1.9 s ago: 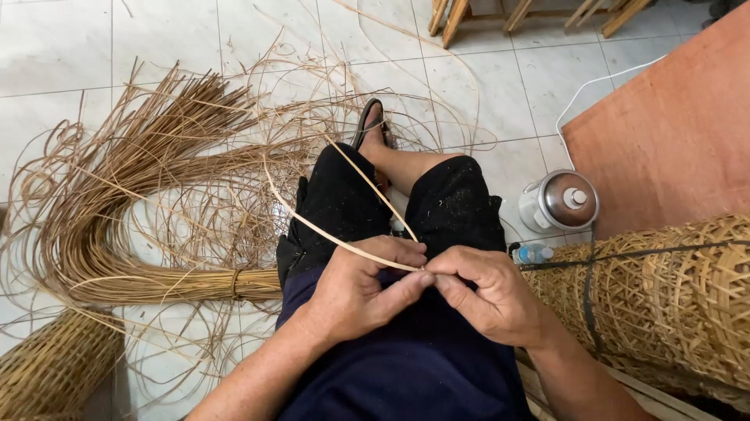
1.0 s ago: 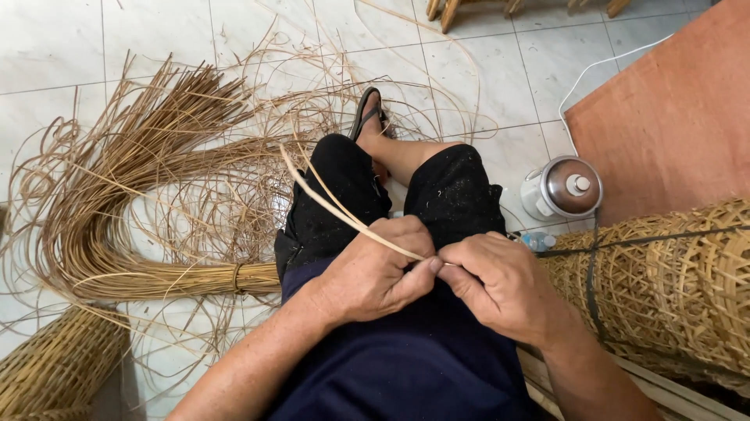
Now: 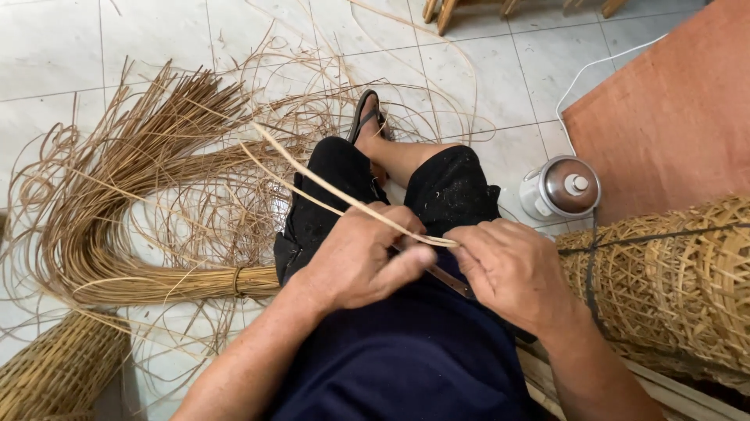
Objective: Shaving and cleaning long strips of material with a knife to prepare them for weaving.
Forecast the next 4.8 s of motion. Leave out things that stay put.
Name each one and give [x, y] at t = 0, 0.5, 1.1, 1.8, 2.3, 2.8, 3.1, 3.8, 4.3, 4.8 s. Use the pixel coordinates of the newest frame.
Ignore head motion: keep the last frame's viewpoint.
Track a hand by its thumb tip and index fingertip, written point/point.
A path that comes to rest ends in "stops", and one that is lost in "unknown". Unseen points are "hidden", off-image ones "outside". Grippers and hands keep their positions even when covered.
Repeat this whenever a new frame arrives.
thin rattan strip: [434, 241] [436, 247] [432, 248] [440, 251] [429, 250] [427, 252] [419, 246] [434, 223] [417, 253] [422, 242]
left hand: [430, 255]/[415, 244] [408, 227]/[393, 255] [455, 258]/[428, 254] [433, 236]/[429, 264] [407, 210]/[405, 235] [430, 239]/[413, 246] [375, 211]/[374, 237] [443, 225]/[430, 243] [443, 249]/[414, 248] [390, 217]/[369, 239]
right hand: [453, 246]/[447, 241] [469, 255]/[465, 259] [449, 258]/[448, 264] [453, 258]/[454, 282] [464, 262]/[453, 273] [444, 262]/[436, 268] [474, 262]/[468, 271] [453, 250]/[440, 260] [445, 265]/[436, 271] [476, 257]/[464, 261]

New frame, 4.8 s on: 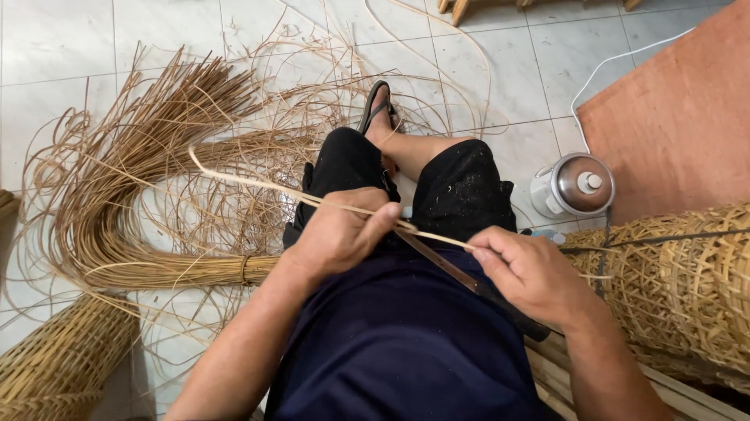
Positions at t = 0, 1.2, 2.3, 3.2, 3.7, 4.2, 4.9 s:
left hand: [398, 210]/[376, 233] [422, 210]/[415, 222] [389, 206]/[388, 216] [367, 188]/[376, 201] [443, 227]/[431, 227] [371, 192]/[374, 201] [401, 200]/[405, 212]
right hand: [483, 253]/[472, 257] [458, 247]/[447, 253] [477, 251]/[464, 257] [475, 251]/[461, 263] [443, 240]/[435, 250] [462, 250]/[453, 259] [450, 246]/[426, 251]

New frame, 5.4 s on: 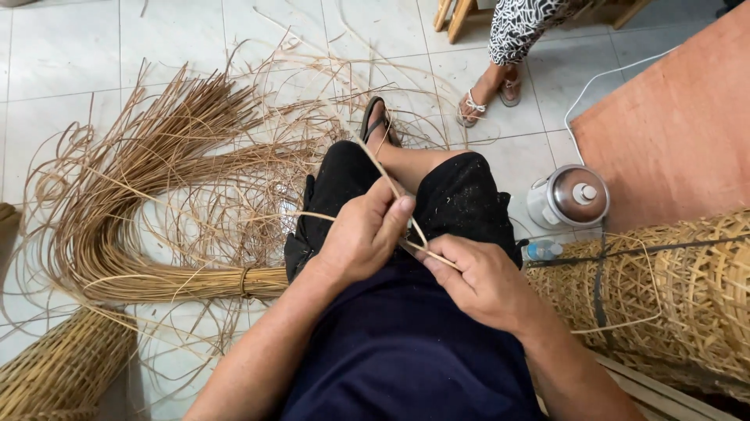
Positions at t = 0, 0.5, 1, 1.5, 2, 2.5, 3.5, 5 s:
thin rattan strip: [424, 249] [436, 234] [433, 240] [473, 207] [448, 229] [437, 243] [430, 236] [426, 250]
left hand: [405, 201]/[404, 212] [426, 214]/[423, 226] [430, 208]/[412, 208] [486, 220]/[471, 218] [430, 196]/[438, 211] [419, 208]/[402, 217] [398, 206]/[393, 218] [375, 217]/[370, 230]
right hand: [429, 261]/[421, 265] [442, 240]/[426, 255] [449, 249]/[437, 242] [485, 228]/[468, 240] [468, 233]/[453, 243] [476, 254]/[455, 246] [470, 244]/[454, 259] [477, 256]/[473, 269]

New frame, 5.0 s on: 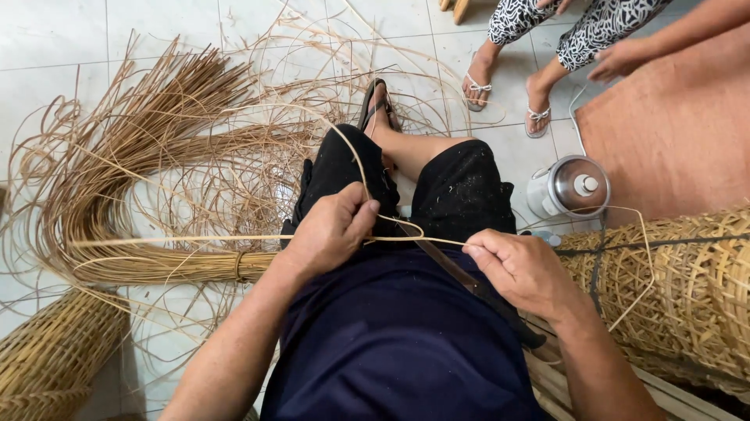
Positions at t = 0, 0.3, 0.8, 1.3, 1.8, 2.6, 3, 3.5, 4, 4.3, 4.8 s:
thin rattan strip: [424, 240] [425, 245] [423, 223] [423, 245] [431, 243] [436, 244] [429, 241] [430, 278] [421, 277] [408, 250] [427, 221]
left hand: [373, 206]/[367, 219] [399, 206]/[388, 216] [441, 228]/[425, 230] [385, 218]/[374, 236] [380, 210]/[368, 227] [358, 212]/[360, 228] [376, 238]/[373, 242] [394, 298]/[380, 285] [391, 301]/[375, 281] [379, 200]/[378, 208] [441, 229]/[422, 230]
right hand: [476, 247]/[472, 259] [440, 254]/[438, 247] [429, 244]/[452, 261] [463, 249]/[460, 269] [473, 247]/[464, 248] [493, 254]/[468, 252] [476, 256]/[453, 244] [480, 276]/[467, 266] [455, 280]/[442, 263] [437, 249]/[421, 268] [439, 235]/[419, 243]

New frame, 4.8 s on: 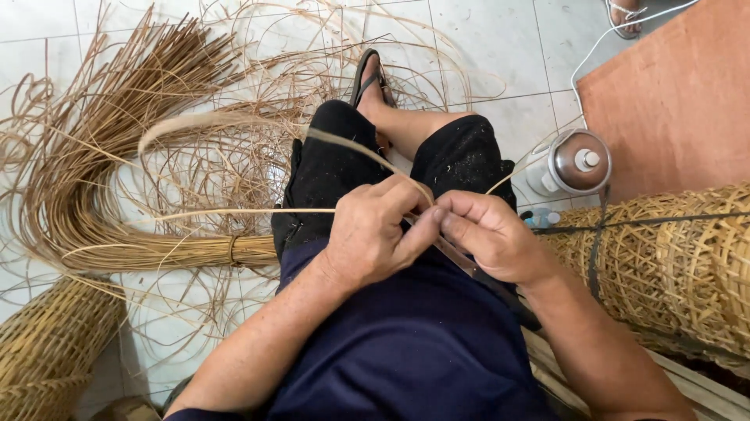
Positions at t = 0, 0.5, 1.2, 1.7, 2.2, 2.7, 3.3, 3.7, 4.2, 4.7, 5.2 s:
thin rattan strip: [429, 205] [411, 228] [408, 210] [404, 200] [405, 215] [396, 218] [409, 221] [399, 213] [394, 206] [392, 211] [385, 219]
left hand: [444, 214]/[424, 215] [397, 200]/[388, 218] [343, 194]/[332, 204] [417, 215]/[391, 206] [345, 204]/[341, 230] [347, 197]/[336, 221] [369, 215]/[360, 244] [316, 212]/[307, 242] [415, 211]/[396, 223] [313, 212]/[309, 239] [314, 205]/[298, 232]
right hand: [442, 219]/[420, 227] [428, 229]/[417, 234] [460, 215]/[452, 193] [418, 223]/[424, 223] [451, 213]/[448, 222] [410, 219]/[414, 220] [425, 225]/[421, 231] [456, 212]/[452, 218] [409, 230]/[413, 236] [455, 207]/[450, 217] [413, 222]/[415, 220]

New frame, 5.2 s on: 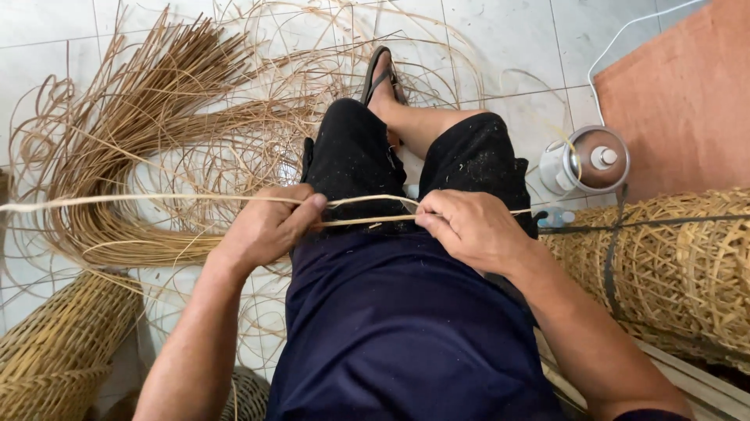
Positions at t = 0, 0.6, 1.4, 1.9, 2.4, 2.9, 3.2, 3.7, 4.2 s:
thin rattan strip: [394, 218] [407, 220] [410, 219] [405, 199] [476, 132] [519, 117] [474, 109] [472, 117] [470, 124]
knife with black handle: [492, 278] [492, 278] [492, 278] [492, 278] [492, 278] [492, 278] [492, 278] [462, 257] [509, 281]
left hand: [324, 203]/[307, 229] [355, 213]/[349, 240] [371, 226]/[365, 209] [233, 159]/[251, 176] [264, 217]/[241, 202] [500, 174]/[513, 168] [458, 126]/[470, 124] outside [450, 140]/[446, 146]
right hand: [422, 221]/[424, 218] [450, 217]/[452, 230] [470, 218]/[474, 228] [498, 211]/[497, 220] [498, 157]/[488, 151] [570, 32]/[564, 20] [545, 72]/[556, 47] [471, 276]/[469, 251] [530, 322]/[514, 281]

